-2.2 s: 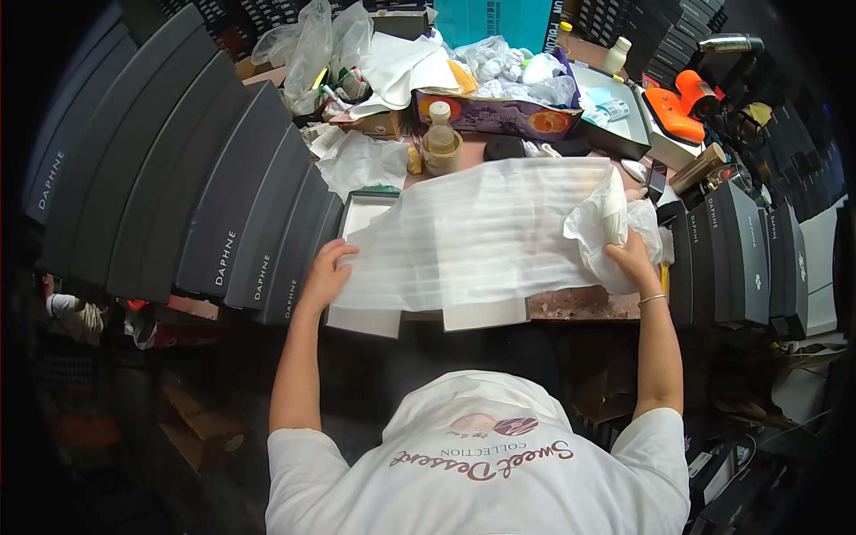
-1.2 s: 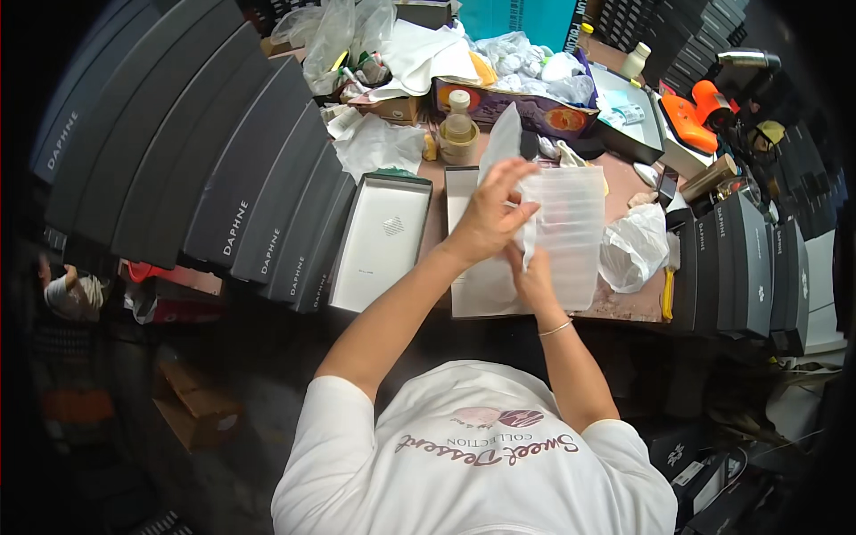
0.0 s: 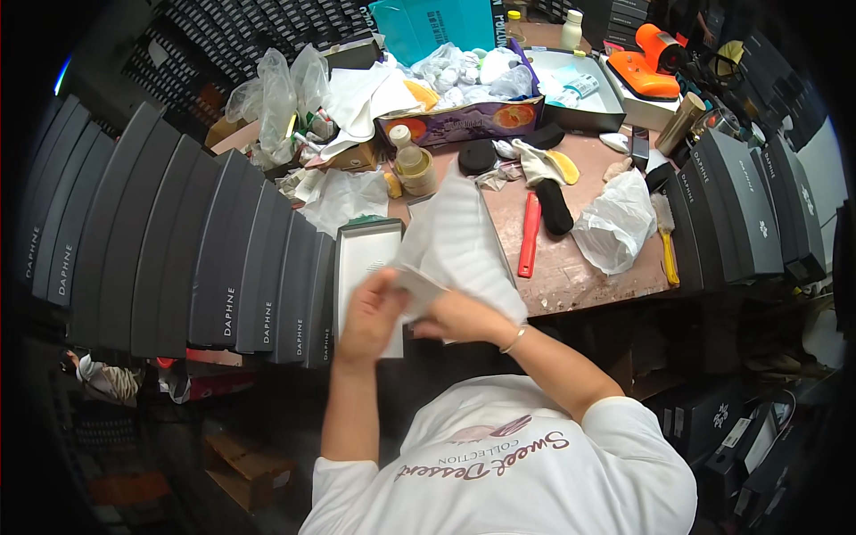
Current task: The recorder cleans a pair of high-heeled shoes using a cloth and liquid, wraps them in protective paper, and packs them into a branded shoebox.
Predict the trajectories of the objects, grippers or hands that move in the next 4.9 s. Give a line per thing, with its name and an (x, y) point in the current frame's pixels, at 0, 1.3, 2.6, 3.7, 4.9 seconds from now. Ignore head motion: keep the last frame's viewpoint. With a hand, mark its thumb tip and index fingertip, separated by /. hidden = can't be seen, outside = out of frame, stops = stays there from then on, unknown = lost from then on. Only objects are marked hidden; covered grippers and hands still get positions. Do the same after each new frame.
white foam wrapping sheet: (457, 247) (499, 245) (522, 235) (508, 212) (509, 253)
shoe wrapped in white tissue: (615, 223) (615, 223) (654, 198) (616, 192) (458, 253)
left hand: (410, 286)/(416, 275) (406, 272)/(415, 263) (513, 211)/(532, 222) (494, 238)/(533, 255) (466, 261)/(467, 256)
right hand: (431, 312)/(422, 289) (473, 260)/(479, 237) (668, 129)/(662, 116) (526, 288)/(488, 277) (470, 313)/(477, 263)

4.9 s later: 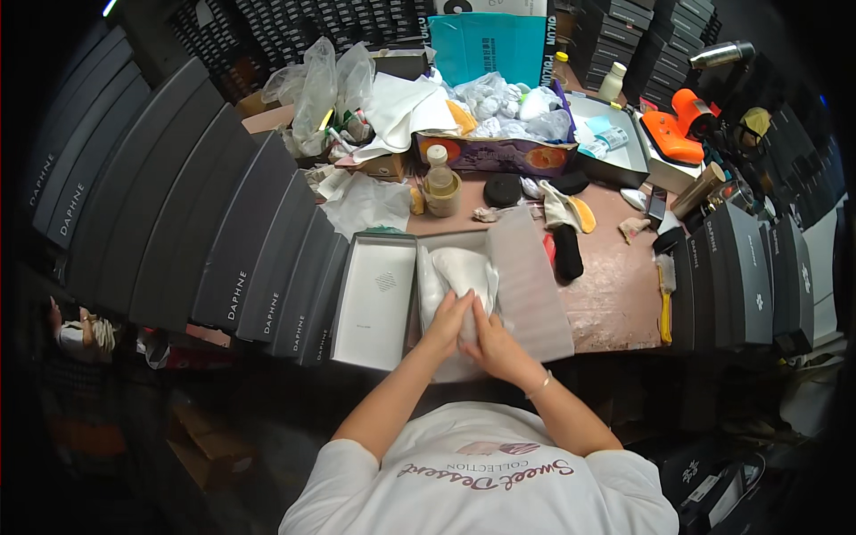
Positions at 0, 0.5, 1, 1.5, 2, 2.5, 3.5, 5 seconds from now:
shoe wrapped in white tissue: (464, 281) (470, 282) (468, 275) (471, 272) (465, 268) (462, 266) (450, 299) (450, 299)
dark gray shoebox lid: (376, 301) (376, 301) (376, 301) (376, 301) (376, 301) (376, 301) (376, 301) (414, 405)
torn teal plastic scrap: (384, 230) (384, 230) (384, 230) (384, 230) (384, 230) (384, 230) hidden (443, 389)
small white and blue sachet: hidden hidden hidden (515, 180) (519, 202) hidden (438, 281) (438, 281)
small crumpled white paper ball: (531, 187) (531, 187) (531, 187) (520, 190) (525, 248) stops
left hand: (472, 291)/(473, 286) (490, 317)/(476, 301) (493, 325)/(473, 306) (495, 322)/(475, 302) (497, 321)/(477, 301) (500, 318)/(477, 295) (477, 356)/(456, 324) (378, 436)/(380, 397)
right hand: (468, 341)/(484, 294) (542, 208)/(536, 202) (510, 190)/(506, 177) (524, 205)/(527, 194) (520, 209)/(528, 200) (524, 189)/(525, 191) (549, 256)/(546, 240) (486, 418)/(446, 349)

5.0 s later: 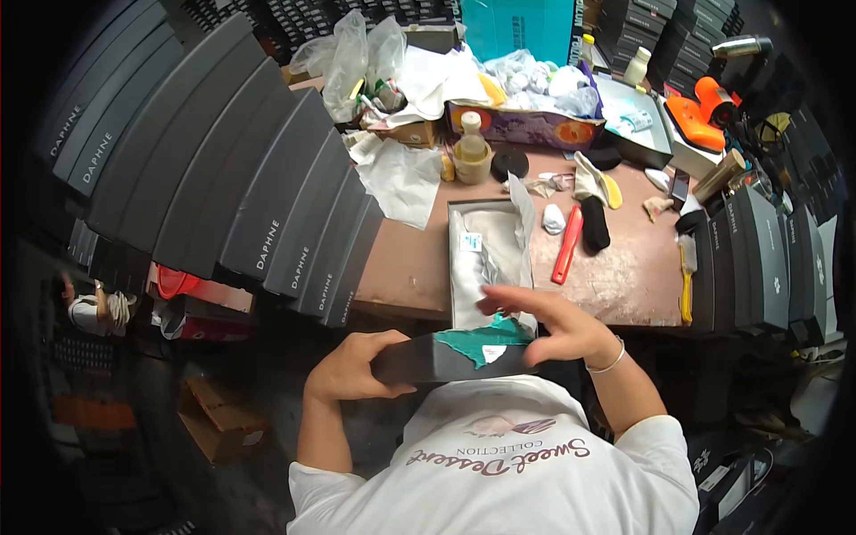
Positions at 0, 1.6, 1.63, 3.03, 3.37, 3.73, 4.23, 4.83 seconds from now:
dark gray shoebox lid: (452, 356) (658, 127) (662, 125) (665, 96) (670, 99) (676, 99) (673, 89) (672, 84)
torn teal plastic scrap: (481, 341) (673, 119) (676, 117) (674, 95) (677, 92) (681, 89) (686, 84) (682, 75)
black and silver phone: (679, 186) (679, 186) (679, 186) (689, 182) (736, 157) (730, 175) (739, 161) (739, 161)
left hand: (411, 388)/(417, 346) (678, 122)/(667, 98) (681, 118)/(670, 95) (675, 94)/(668, 74) (680, 98)/(674, 78) (685, 99)/(681, 80) (686, 87)/(678, 70) (677, 80)/(667, 61)
right hand: (531, 364)/(492, 294) (683, 134)/(691, 128) (684, 132)/(691, 127) (692, 172)/(685, 171) (741, 152)/(736, 147) (734, 168)/(731, 161) (721, 108)/(721, 96) (698, 119)/(697, 118)

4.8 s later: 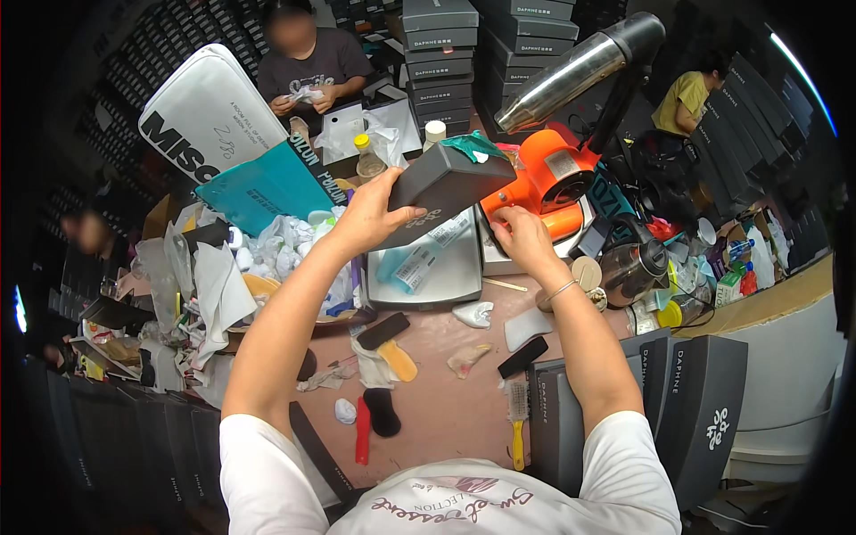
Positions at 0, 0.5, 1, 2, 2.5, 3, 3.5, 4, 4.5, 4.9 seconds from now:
dark gray shoebox lid: (441, 187) (429, 182) (426, 183) (457, 184) (464, 179) (455, 177) (436, 178) (429, 176) (444, 175) (387, 252)
torn teal plastic scrap: (472, 144) (447, 135) (440, 134) (485, 149) (495, 146) (483, 144) (455, 133) (439, 132) (461, 134) (427, 204)
left hand: (421, 210)/(408, 175) (402, 219)/(386, 182) (398, 218)/(382, 183) (435, 207)/(421, 175) (445, 196)/(435, 160) (429, 203)/(417, 168) (405, 210)/(388, 178) (397, 216)/(382, 185) (420, 208)/(401, 182) (356, 308)/(336, 255)
right hand: (496, 224)/(498, 218) (497, 220)/(500, 213) (495, 222)/(498, 216) (493, 223)/(497, 218) (489, 224)/(493, 216) (489, 226)/(492, 218) (493, 224)/(495, 216) (512, 238)/(519, 206) (512, 241)/(515, 208) (509, 246)/(510, 212)

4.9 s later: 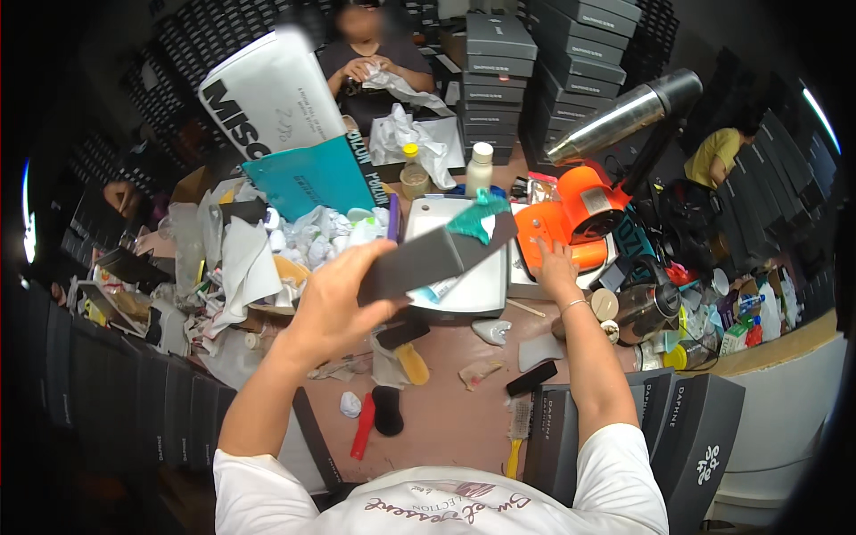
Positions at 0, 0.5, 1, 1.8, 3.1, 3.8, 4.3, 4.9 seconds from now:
dark gray shoebox lid: (436, 254) (296, 457) (270, 486) (273, 522) (293, 520) (292, 519) (298, 519) (301, 519)
torn teal plastic scrap: (479, 217) (347, 370) (268, 461) hidden (305, 525) (299, 521) (320, 526) (346, 530)
left hand: (398, 301)/(388, 248) (307, 477)/(286, 438) (267, 508)/(263, 475) (268, 531)/(272, 509) (278, 528)/(289, 514) (276, 527)/(287, 511) stops
right hand: (534, 271)/(540, 240) (315, 458)/(293, 433) (275, 461)/(268, 454) (275, 514)/(270, 508) (297, 528)/(300, 516) (299, 520)/(300, 520) (333, 527)/(334, 526) outside

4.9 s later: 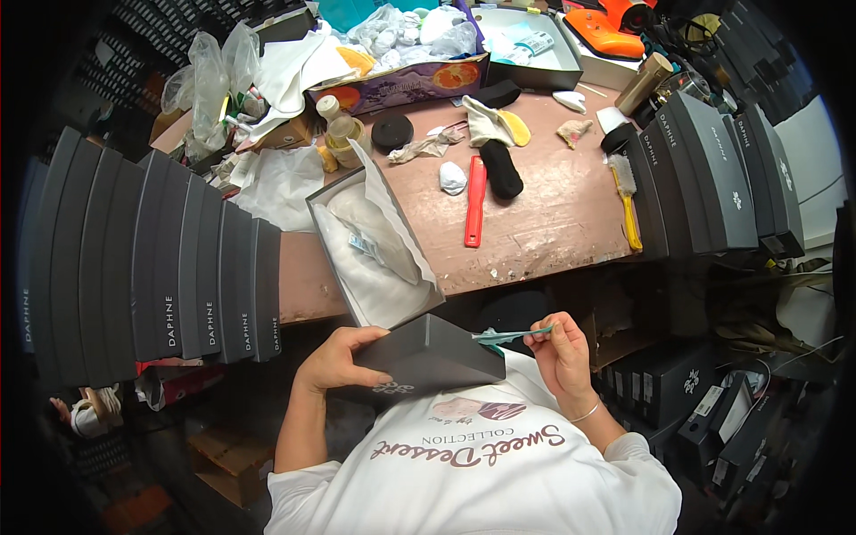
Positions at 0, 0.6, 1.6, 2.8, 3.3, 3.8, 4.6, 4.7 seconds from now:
torn teal plastic scrap: (506, 336) (475, 314) (503, 329) hidden (505, 353) (497, 349) hidden hidden
right hand: (560, 323)/(551, 328) (565, 290)/(587, 255) (515, 326)/(507, 307) (485, 352)/(481, 347) (494, 354)/(490, 350) (512, 341)/(506, 337) (494, 353)/(495, 347) (495, 353)/(496, 347)

